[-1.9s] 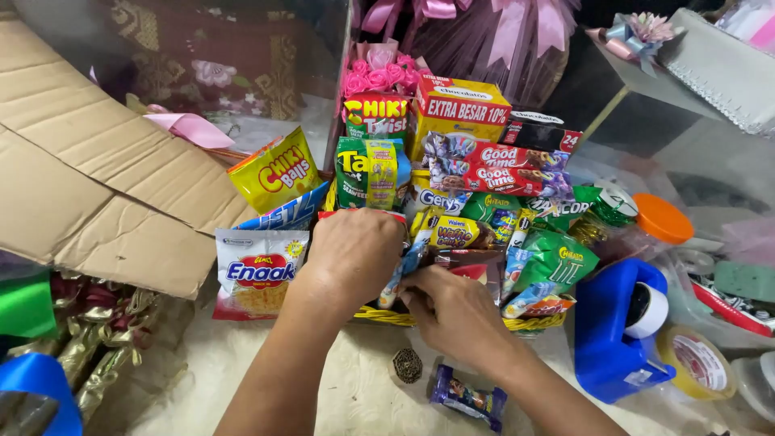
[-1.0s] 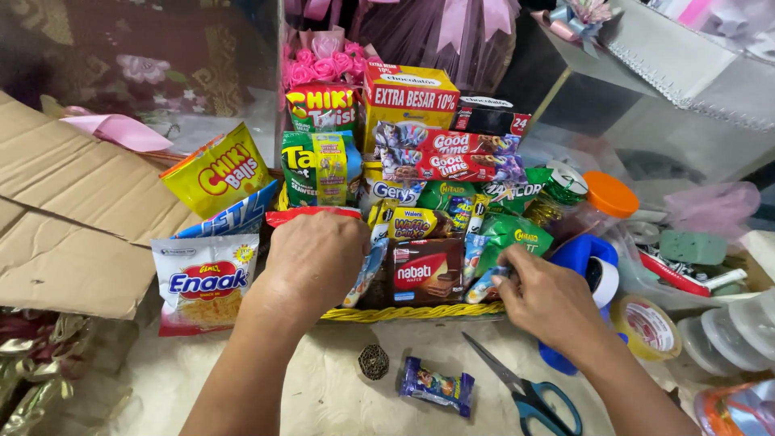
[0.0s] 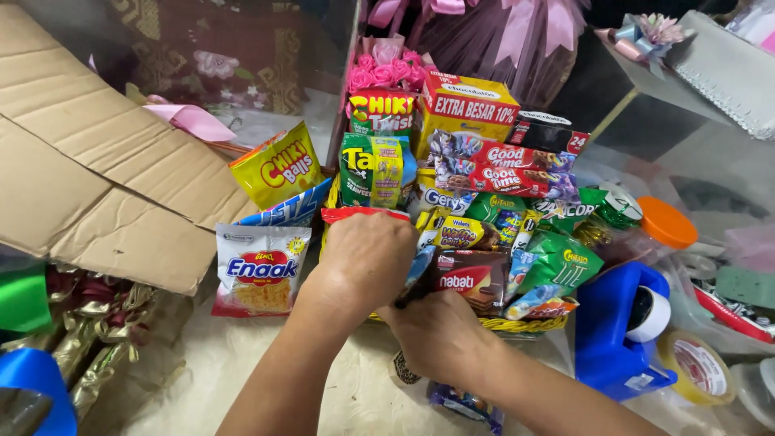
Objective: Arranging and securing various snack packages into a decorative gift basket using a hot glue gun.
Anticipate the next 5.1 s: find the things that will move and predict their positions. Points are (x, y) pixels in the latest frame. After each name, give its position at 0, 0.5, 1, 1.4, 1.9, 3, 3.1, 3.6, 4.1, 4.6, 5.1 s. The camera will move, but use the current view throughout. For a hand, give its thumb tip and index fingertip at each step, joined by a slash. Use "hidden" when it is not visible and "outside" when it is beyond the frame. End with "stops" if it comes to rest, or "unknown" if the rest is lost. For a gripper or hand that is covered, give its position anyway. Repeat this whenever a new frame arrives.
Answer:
light blue candy stick packet: (418, 266) (423, 272) (424, 244) hidden hidden (411, 273) (409, 274) (407, 276) (406, 274) (410, 270) (410, 266)
dark blue vanilla snack packet: (465, 405) (465, 405) (465, 405) (465, 405) (455, 388) (503, 350) (499, 355) (475, 402) (472, 404) (437, 293) (417, 284)
left hand: (380, 260)/(396, 259) (378, 266)/(393, 259) (394, 261)/(395, 247) (424, 263)/(417, 233) (406, 252)/(421, 251) (398, 284)/(427, 256) (393, 270)/(428, 256) (389, 260)/(426, 252) (387, 251)/(427, 252) (393, 272)/(417, 255) (387, 270)/(417, 248)
right hand: (420, 335)/(384, 312) (420, 332)/(396, 322) (427, 279)/(420, 277) (427, 289)/(419, 282) (453, 409)/(445, 367) (496, 348)/(469, 324) (496, 350)/(473, 316) (476, 376)/(449, 351) (481, 392)/(498, 381) (453, 297)/(453, 272) (432, 282)/(431, 259)

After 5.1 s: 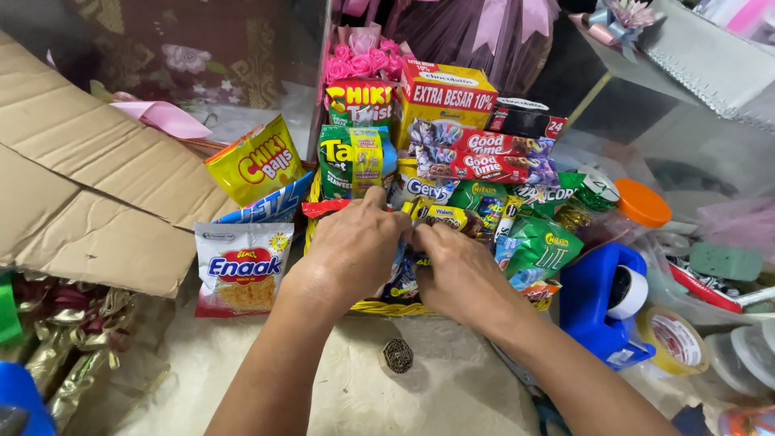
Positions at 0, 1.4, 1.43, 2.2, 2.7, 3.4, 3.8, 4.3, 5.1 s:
dark blue vanilla snack packet: (406, 276) (413, 264) (412, 266) (404, 275) (411, 272) (411, 272) (415, 271) (461, 305) (444, 393)
left hand: (375, 263)/(404, 240) (380, 256)/(410, 245) (378, 258)/(410, 245) (378, 258)/(410, 245) (372, 268)/(404, 245) (385, 260)/(408, 244) (390, 265)/(415, 249) (391, 267)/(413, 248) (391, 237)/(390, 248)
right hand: (420, 274)/(418, 251) (397, 325)/(390, 292) (396, 325)/(392, 294) (412, 290)/(414, 242) (458, 261)/(455, 233) (457, 264)/(461, 247) (432, 261)/(432, 230) (480, 291)/(481, 274) (488, 288)/(482, 262)

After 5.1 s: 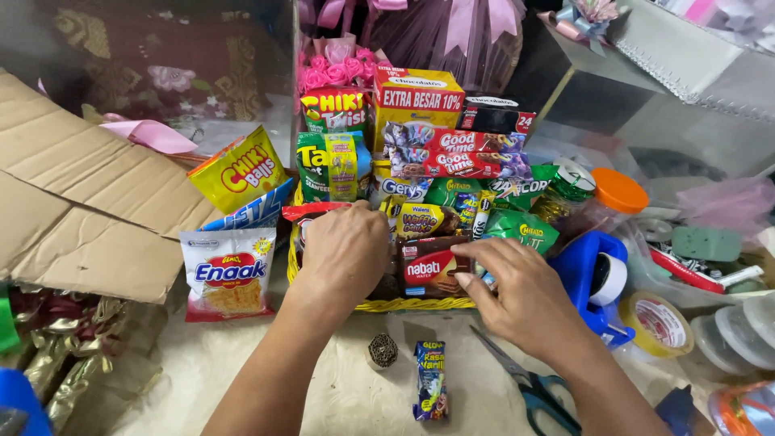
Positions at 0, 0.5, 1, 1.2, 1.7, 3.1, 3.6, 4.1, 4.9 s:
light blue candy stick packet: (384, 251) (388, 251) (390, 263) (384, 260) (394, 256) (461, 351) (430, 353) (429, 352) (495, 377)
light blue candy stick packet: hidden hidden hidden hidden (369, 243) (333, 375) (311, 376) (309, 369) (309, 369)
left hand: (369, 234)/(370, 245) (393, 268)/(365, 251) (346, 245)/(356, 252) (352, 264)/(355, 242) (360, 255)/(348, 246) (288, 339)/(296, 331) (278, 344)/(278, 335) outside/(415, 422) (533, 426)/(539, 385)
right hand: (459, 276)/(454, 252) (439, 274)/(431, 251) (416, 277)/(416, 252) (394, 264)/(387, 238) (406, 252)/(414, 241) (478, 309)/(478, 304) (443, 300)/(444, 296) (432, 307)/(432, 301) (493, 315)/(462, 323)

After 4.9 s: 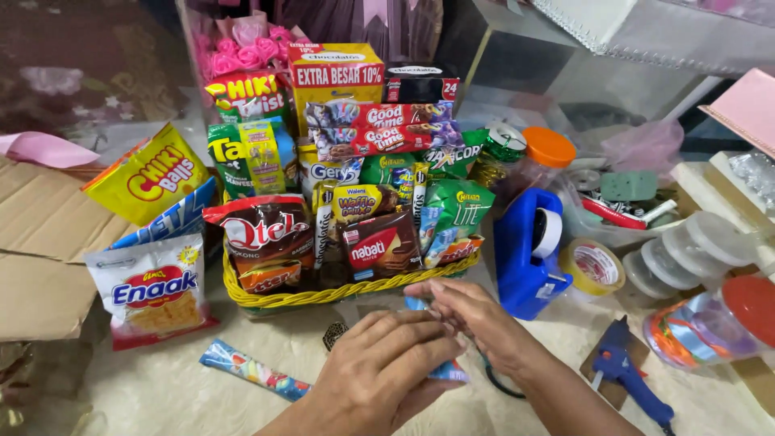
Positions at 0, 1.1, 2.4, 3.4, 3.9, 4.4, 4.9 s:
light blue candy stick packet: (434, 342) (470, 277) (482, 295) (486, 308) (488, 314) (488, 302) (477, 285)
left hand: (460, 382)/(463, 342) (464, 273)/(469, 297) (481, 295)/(481, 312) (497, 315)/(484, 321) (495, 321)/(483, 319) (494, 301)/(499, 295) (479, 289)/(484, 275)
right hand: (431, 282)/(405, 295) (567, 291)/(563, 292) (552, 311)/(556, 319) (502, 294)/(514, 301) (496, 300)/(499, 283) (499, 312)/(489, 320) (627, 400)/(638, 363)

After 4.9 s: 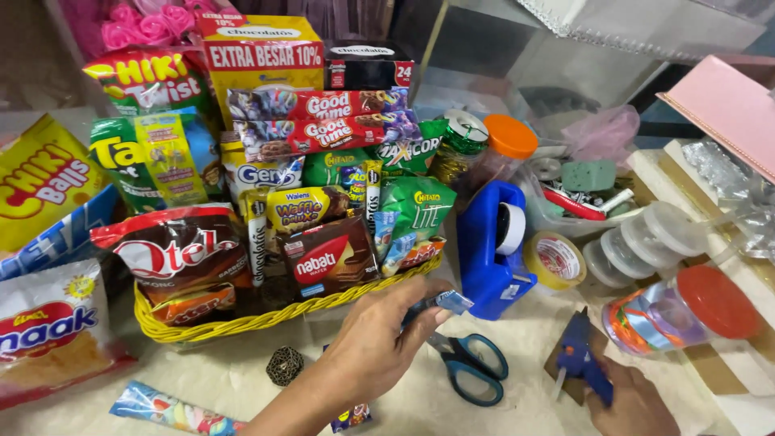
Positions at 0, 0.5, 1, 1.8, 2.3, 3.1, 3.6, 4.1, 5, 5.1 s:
light blue candy stick packet: (441, 304) (413, 299) (420, 318) (422, 317) (420, 317) (415, 299) (410, 291) (407, 292) (405, 287) (406, 285)
blue hot glue gun: (581, 357) (604, 357) (602, 348) (557, 338) (562, 337) (589, 346) (561, 351) (637, 340) (564, 363) (566, 362)
brown cardboard scrap: (569, 361) (511, 366) (479, 369) (474, 369) (473, 369) (479, 366) (479, 365) (557, 339) (547, 331) (547, 331)
left hand: (443, 311)/(449, 291) (413, 318)/(416, 290) (415, 332)/(425, 307) (416, 331)/(422, 307) (416, 332)/(422, 309) (415, 317)/(416, 291) (410, 308)/(411, 281) stops
right hand: (590, 392)/(600, 353) (616, 372)/(614, 354) (603, 381)/(589, 360) (569, 371)/(554, 352) (570, 369)/(556, 365) (592, 368)/(562, 356) (554, 373)/(534, 362) (622, 352)/(609, 343) (567, 399)/(585, 355) (572, 390)/(593, 354)

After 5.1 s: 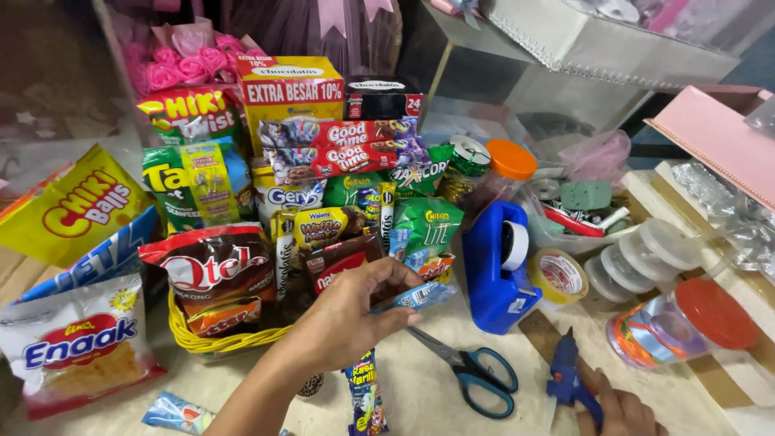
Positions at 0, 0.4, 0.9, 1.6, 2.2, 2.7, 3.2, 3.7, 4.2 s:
light blue candy stick packet: (418, 298) (448, 336) (411, 308) (353, 253) (281, 289) (286, 290) (275, 293) (273, 287) (265, 273)
left hand: (419, 317)/(419, 290) (427, 341)/(441, 324) (417, 341)/(443, 324) (264, 294)/(260, 277) (221, 281)/(239, 269) (251, 299)/(257, 303) (254, 329)/(263, 343) (255, 329)/(262, 337) (252, 320)/(261, 331)
right hand: (577, 406)/(596, 369) (490, 309)/(459, 325) (404, 247)/(397, 238) (370, 217)/(365, 202) (310, 268)/(292, 271) (305, 287)/(276, 288) (292, 292)/(272, 290) (270, 285)/(267, 274) (265, 263)/(274, 264)

